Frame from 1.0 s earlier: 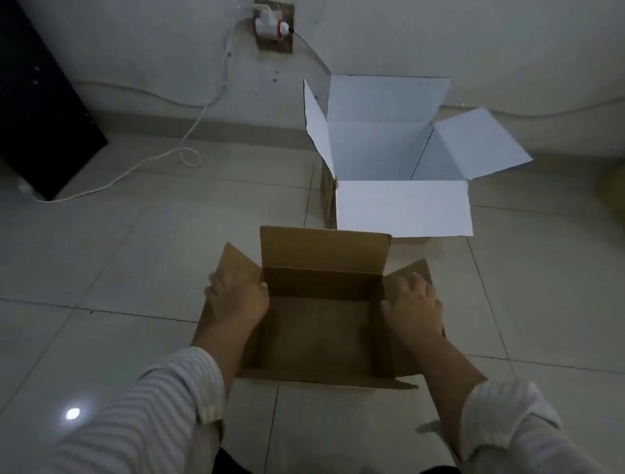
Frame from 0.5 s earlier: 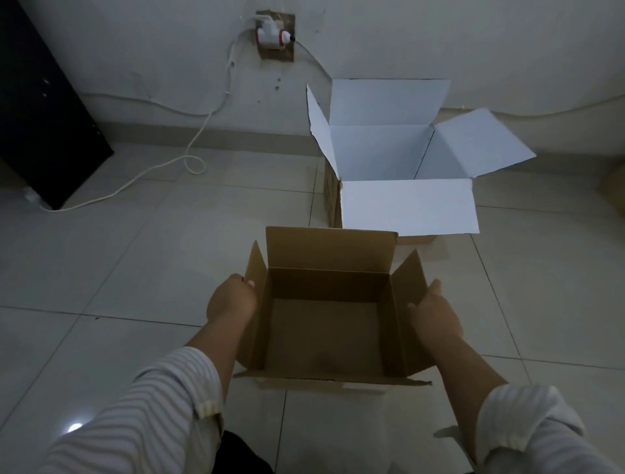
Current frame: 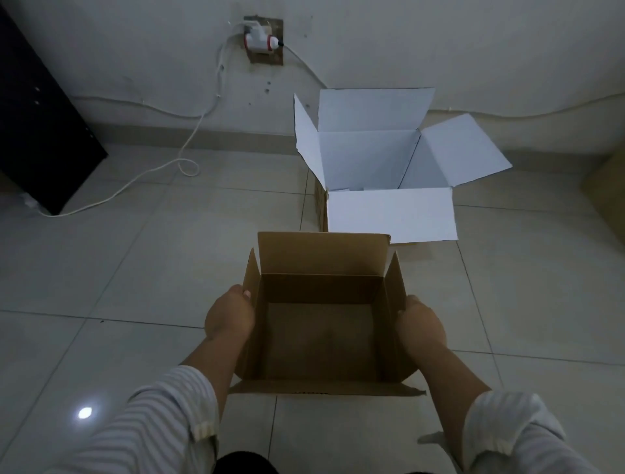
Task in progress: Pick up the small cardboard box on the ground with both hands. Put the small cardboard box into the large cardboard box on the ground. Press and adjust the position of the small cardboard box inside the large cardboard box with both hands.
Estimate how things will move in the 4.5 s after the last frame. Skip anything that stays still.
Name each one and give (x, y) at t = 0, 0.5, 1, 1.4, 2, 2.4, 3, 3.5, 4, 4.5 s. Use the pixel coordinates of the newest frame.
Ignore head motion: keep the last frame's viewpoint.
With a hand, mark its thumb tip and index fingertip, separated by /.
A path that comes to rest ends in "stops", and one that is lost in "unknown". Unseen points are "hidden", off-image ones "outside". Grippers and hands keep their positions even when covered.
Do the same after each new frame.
small brown cardboard box: (322, 317) (376, 201) (452, 20) (426, 46) (406, 99) (391, 135) (382, 162) (385, 161) (398, 158) (421, 163)
large white-lined cardboard box: (379, 172) (379, 172) (379, 172) (379, 172) (379, 172) (379, 172) (379, 172) (369, 190) (381, 185) (406, 189)
left hand: (242, 288)/(240, 294) (230, 142)/(227, 167) outside/(303, 4) (333, 14)/(325, 38) (341, 79)/(337, 95) (335, 120)/(333, 132) (345, 170)/(340, 158) (377, 184)/(358, 190) (386, 184)/(366, 189) (405, 188)/(387, 190)
right hand: (406, 314)/(403, 312) (525, 188)/(520, 187) (602, 0)/(596, 8) (518, 34)/(517, 40) (465, 88)/(465, 92) (441, 124)/(443, 125) (428, 168)/(426, 157) (416, 183)/(415, 187) (422, 186)/(431, 194) (444, 202)/(452, 199)

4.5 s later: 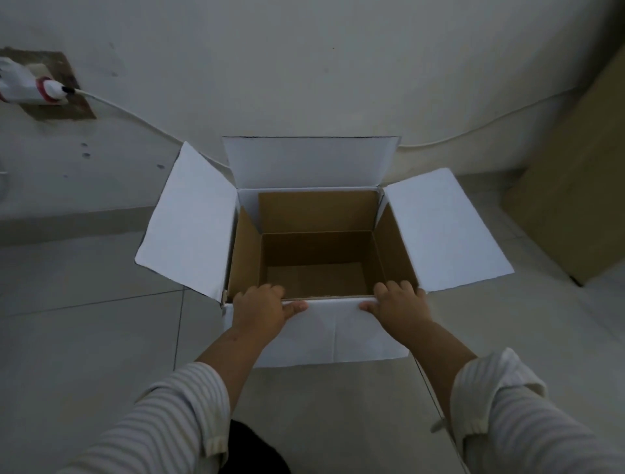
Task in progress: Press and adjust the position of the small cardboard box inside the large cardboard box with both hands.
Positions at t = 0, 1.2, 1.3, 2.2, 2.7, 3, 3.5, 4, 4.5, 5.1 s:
small brown cardboard box: (320, 250) (436, 239) (448, 238) (491, 232) (510, 206) (514, 195) (504, 186) (510, 181) (513, 177) (516, 172)
large white-lined cardboard box: (319, 257) (449, 245) (462, 245) (506, 238) (524, 209) (527, 195) (513, 187) (520, 182) (524, 177) (531, 172)
left hand: (303, 299)/(279, 300) (425, 275)/(396, 282) (440, 274)/(409, 280) (470, 262)/(439, 264) (501, 236)/(473, 238) (502, 225)/(479, 230) (502, 215)/(478, 221) (507, 209)/(484, 214) (512, 202)/(488, 206) (514, 196)/(491, 201)
right hand: (365, 307)/(376, 295) (476, 280)/(483, 276) (488, 279)/(495, 276) (526, 269)/(526, 267) (548, 240)/(549, 239) (550, 227)/(548, 227) (547, 220)/(548, 219) (547, 215)/(550, 220) (546, 210)/(551, 210) (547, 198)/(544, 198)

